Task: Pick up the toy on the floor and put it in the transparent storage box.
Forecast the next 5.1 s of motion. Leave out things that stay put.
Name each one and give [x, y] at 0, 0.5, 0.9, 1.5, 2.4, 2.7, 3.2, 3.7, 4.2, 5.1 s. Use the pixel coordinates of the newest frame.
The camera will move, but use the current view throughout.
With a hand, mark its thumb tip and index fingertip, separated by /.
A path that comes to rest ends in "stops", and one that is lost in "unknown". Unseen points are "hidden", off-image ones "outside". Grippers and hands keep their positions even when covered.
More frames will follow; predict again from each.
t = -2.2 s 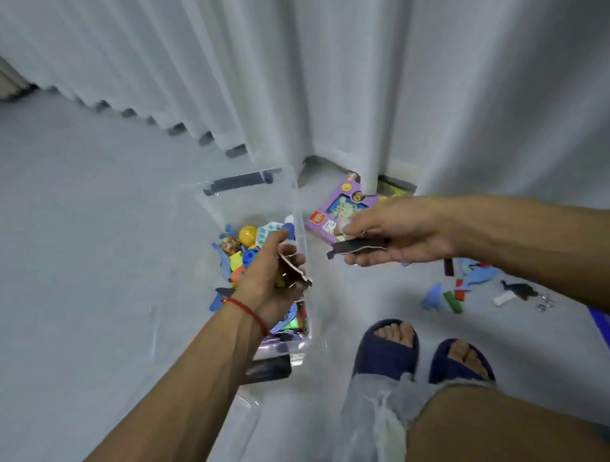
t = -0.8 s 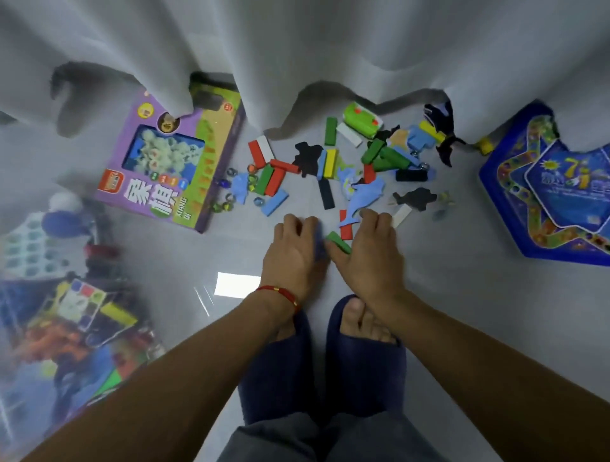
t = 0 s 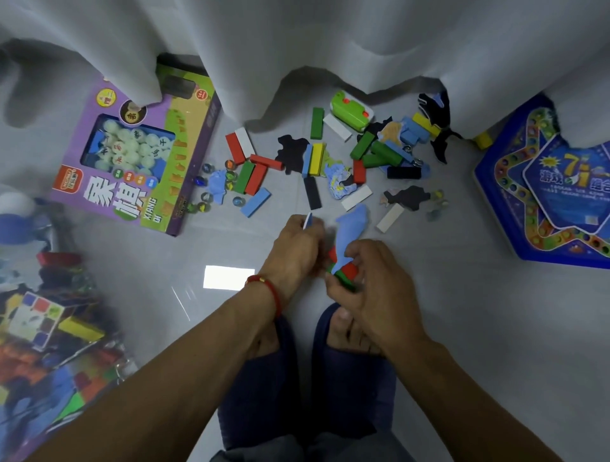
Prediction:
blue flat fish piece: [308, 222] [297, 205] hidden hidden hidden hidden hidden hidden hidden hidden
blue flat dolphin piece: [349, 233] [311, 207] hidden hidden hidden hidden hidden hidden hidden hidden
green block: [343, 279] [412, 258] hidden hidden hidden hidden hidden hidden hidden hidden
red block: [345, 266] [421, 231] [430, 195] [421, 194] hidden hidden hidden hidden hidden hidden
white block: [390, 218] [390, 218] [388, 217] [377, 219] outside hidden hidden hidden hidden hidden
left hand: [325, 231]/[325, 231] [314, 218]/[324, 207] [386, 225]/[370, 209] [380, 231]/[362, 224] outside outside outside/[67, 375] [311, 239]/[305, 216] [328, 165]/[310, 140] [364, 135]/[351, 129]
right hand: [327, 278]/[346, 255] [421, 242]/[409, 239] [404, 206]/[417, 184] [401, 212]/[416, 187] unknown

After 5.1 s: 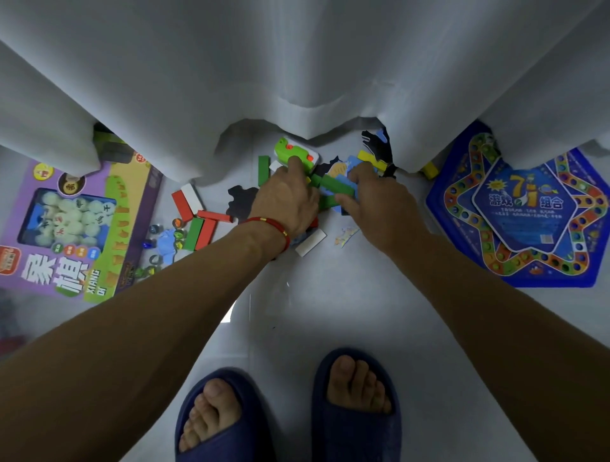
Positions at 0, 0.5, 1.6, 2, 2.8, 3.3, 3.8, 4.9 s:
bunch of green and blue blocks: [335, 185] [378, 208] hidden hidden hidden hidden hidden hidden
lime green toy bus: [296, 153] [296, 153] [296, 153] [296, 153] [291, 154] [360, 171] hidden [131, 360]
black flat orca piece: [377, 145] [377, 145] [377, 145] [377, 145] [377, 145] [375, 155] [373, 166] hidden
green block: [264, 171] [264, 171] [264, 171] [264, 171] [264, 171] hidden hidden outside
white block: [285, 172] [285, 172] [285, 172] [285, 172] [285, 172] hidden hidden outside
right hand: [334, 190]/[353, 175] [378, 197]/[366, 214] unknown

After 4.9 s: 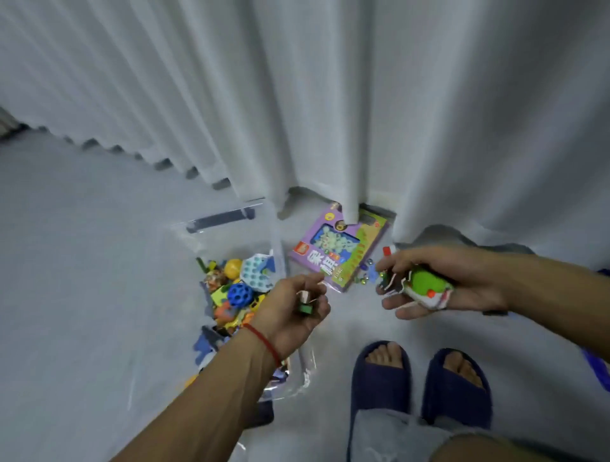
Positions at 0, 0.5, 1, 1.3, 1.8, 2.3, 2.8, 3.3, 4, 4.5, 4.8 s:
lime green toy bus: [428, 288] [253, 294] stops
green block: [305, 308] [206, 269] stops
white block: hidden hidden hidden [512, 266] [512, 266] [512, 266] [513, 271] [478, 261] [466, 270] [391, 292] [232, 324]
small white ball: hidden hidden [495, 249] [495, 249] hidden hidden hidden hidden [462, 271] [388, 293] [207, 342]
light blue flat animal piece: hidden hidden hidden [524, 283] [524, 283] [524, 283] [524, 283] [524, 283] [504, 281] [521, 296] [331, 274]
left hand: [321, 287]/[324, 282] [153, 253]/[171, 248] [373, 279]/[381, 267] [433, 299]/[440, 284] [467, 253]/[483, 237] [504, 262]/[506, 251] [492, 267]/[502, 257] [480, 266]/[476, 259] [473, 278]/[469, 275] [394, 282]/[395, 272] [231, 303]/[239, 306]
right hand: [391, 274]/[375, 276] [214, 213]/[245, 215] [507, 290]/[514, 295] [526, 334]/[532, 314] [551, 292]/[553, 277] [551, 306]/[554, 291] [545, 298]/[546, 293] [523, 299]/[517, 287] [499, 291]/[511, 287] [500, 290]/[513, 303] [308, 271]/[318, 280]

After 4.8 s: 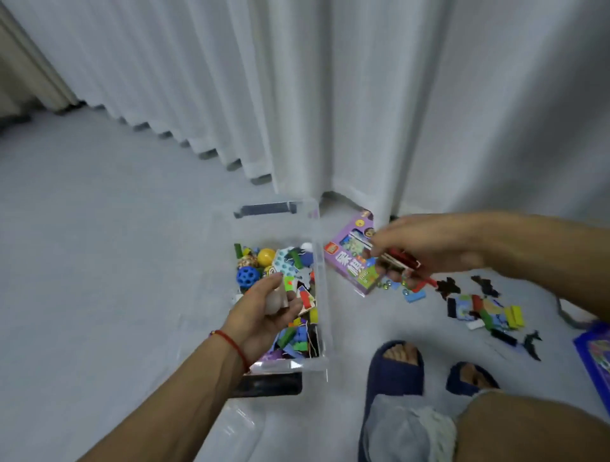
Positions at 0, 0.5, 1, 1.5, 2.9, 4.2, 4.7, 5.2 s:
red block: [429, 278] [429, 278] [429, 278] [429, 278] [429, 278] [443, 273] [359, 251] hidden
small blue flat animal piece: [397, 278] [397, 278] [397, 278] [397, 278] hidden [411, 290] [324, 286] hidden
bunch of green glass marbles: hidden hidden hidden hidden [414, 290] [415, 293] [315, 297] hidden
left hand: [285, 278]/[289, 282] [256, 253]/[264, 259] [407, 304]/[409, 298] [389, 299]/[393, 280] [408, 293]/[410, 290] [411, 287]/[416, 291] [325, 287]/[332, 294] [275, 289]/[280, 282]
right hand: [367, 255]/[374, 264] [367, 241]/[366, 245] [522, 329]/[520, 325] [418, 303]/[414, 277] [458, 310]/[459, 319] [445, 270]/[446, 279] [363, 254]/[368, 261] [333, 255]/[341, 261]

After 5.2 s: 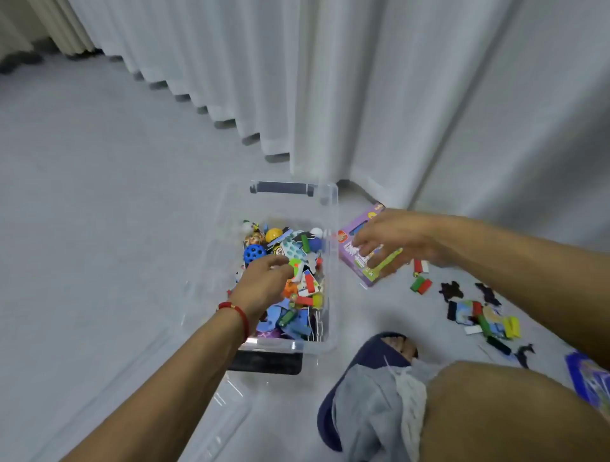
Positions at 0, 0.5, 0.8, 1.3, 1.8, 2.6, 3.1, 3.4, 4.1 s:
red and white block pair: [421, 266] [421, 266] [421, 266] hidden hidden [458, 270] [455, 276] [453, 280] [448, 291]
bunch of blue and yellow marbles: [394, 266] [394, 266] [394, 266] hidden hidden hidden [409, 270] [417, 271] [404, 279]
left hand: [291, 270]/[296, 263] [423, 291]/[419, 281] [411, 282]/[416, 267] [405, 287]/[408, 263] [398, 275]/[399, 269] [422, 273]/[420, 269] [413, 268]/[412, 270] [421, 266]/[426, 268] [410, 267]/[419, 272]
right hand: [355, 243]/[360, 250] [499, 304]/[492, 302] [442, 265]/[438, 241] [411, 258]/[424, 242] [418, 259]/[413, 246] [460, 260]/[453, 259] [447, 283]/[452, 276] [447, 285]/[449, 278] [438, 279]/[429, 274]

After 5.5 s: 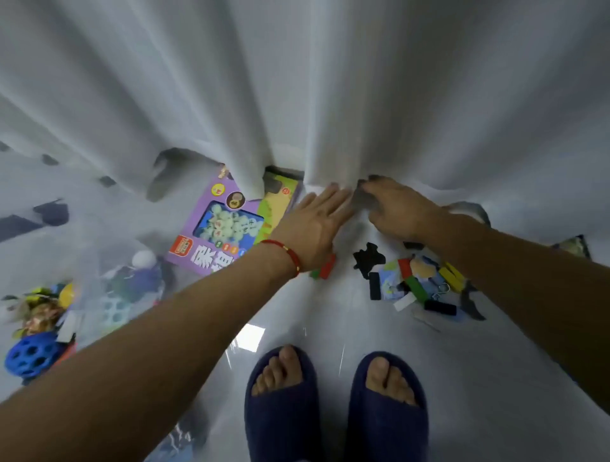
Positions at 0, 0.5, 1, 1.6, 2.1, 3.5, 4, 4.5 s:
green and red block pair: [323, 268] [323, 268] [323, 268] [328, 268] [322, 280] outside hidden hidden
black flat fish piece: [407, 237] [407, 237] [407, 237] [395, 244] [375, 276] outside hidden hidden
left hand: [322, 239]/[350, 203] [310, 203]/[319, 184] [338, 221]/[332, 216] [328, 269]/[326, 266] [297, 263]/[307, 260] outside [59, 434]/[68, 357] [350, 307]/[360, 274]
right hand: [370, 211]/[356, 182] [391, 237]/[380, 220] [435, 224]/[436, 234] [394, 232]/[399, 235] [367, 265]/[354, 264] outside [225, 263]/[248, 266] [438, 317]/[453, 287]

